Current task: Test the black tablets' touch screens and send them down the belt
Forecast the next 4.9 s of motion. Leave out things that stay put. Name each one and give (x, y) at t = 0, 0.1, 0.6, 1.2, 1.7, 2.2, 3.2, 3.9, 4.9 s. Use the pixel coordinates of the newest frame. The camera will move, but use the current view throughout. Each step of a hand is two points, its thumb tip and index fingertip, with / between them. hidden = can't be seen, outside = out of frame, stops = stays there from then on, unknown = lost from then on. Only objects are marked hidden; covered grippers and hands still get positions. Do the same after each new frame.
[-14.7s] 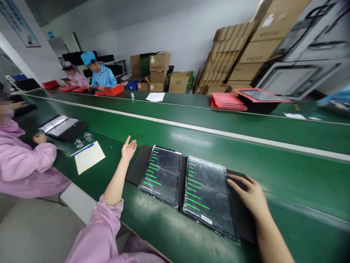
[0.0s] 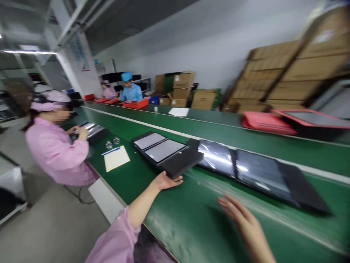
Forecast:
black tray with two tablets: (161, 149) (170, 158) (206, 224) (207, 226) (208, 220) (211, 221) (207, 219) (204, 218) (197, 218)
left hand: (168, 171)/(175, 171) (171, 189)/(181, 190) (160, 207)/(162, 209) (157, 201)/(158, 187) (160, 195)/(160, 184) (165, 202)/(165, 184) (183, 186)/(178, 188) (201, 196)/(195, 195) (206, 186)/(198, 182)

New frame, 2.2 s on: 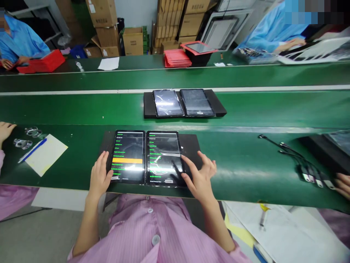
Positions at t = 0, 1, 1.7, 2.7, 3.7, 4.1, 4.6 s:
left hand: (112, 168)/(109, 152) (124, 145)/(122, 148) (140, 143)/(137, 144) (140, 134)/(137, 133) (139, 132)/(138, 129) (135, 120)/(135, 120) (133, 134)/(133, 137)
right hand: (183, 170)/(181, 157) (168, 148)/(172, 151) (166, 140)/(166, 137) (166, 131)/(168, 133) (168, 134)/(171, 130) (173, 127)/(172, 124) (188, 142)/(186, 143)

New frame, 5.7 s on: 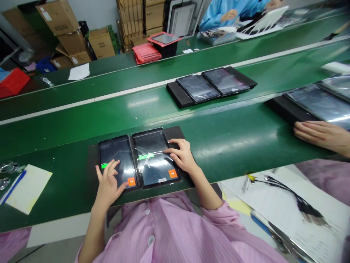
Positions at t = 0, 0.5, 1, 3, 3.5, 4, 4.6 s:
black tray with two tablets: (136, 161) (136, 161) (136, 161) (140, 164) (136, 151) (138, 162) (135, 160)
left hand: (128, 181)/(120, 174) (126, 174)/(123, 165) (127, 151)/(131, 147) (80, 178)/(82, 172) (119, 194)/(93, 184) (116, 190)/(99, 180) (109, 190)/(98, 178)
right hand: (170, 153)/(164, 153) (169, 152)/(163, 151) (165, 139)/(166, 139) unknown

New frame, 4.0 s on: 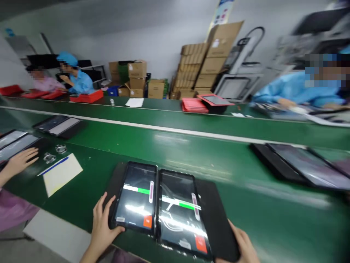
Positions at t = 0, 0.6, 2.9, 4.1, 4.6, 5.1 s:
black tray with two tablets: (157, 205) (156, 200) (156, 202) (160, 203) (163, 177) (165, 156)
left hand: (125, 223)/(115, 199) (120, 218)/(115, 197) (118, 222)/(115, 208) (158, 174)/(156, 171) unknown
right hand: (218, 251)/(225, 220) (212, 251)/(225, 219) (202, 252)/(204, 225) unknown

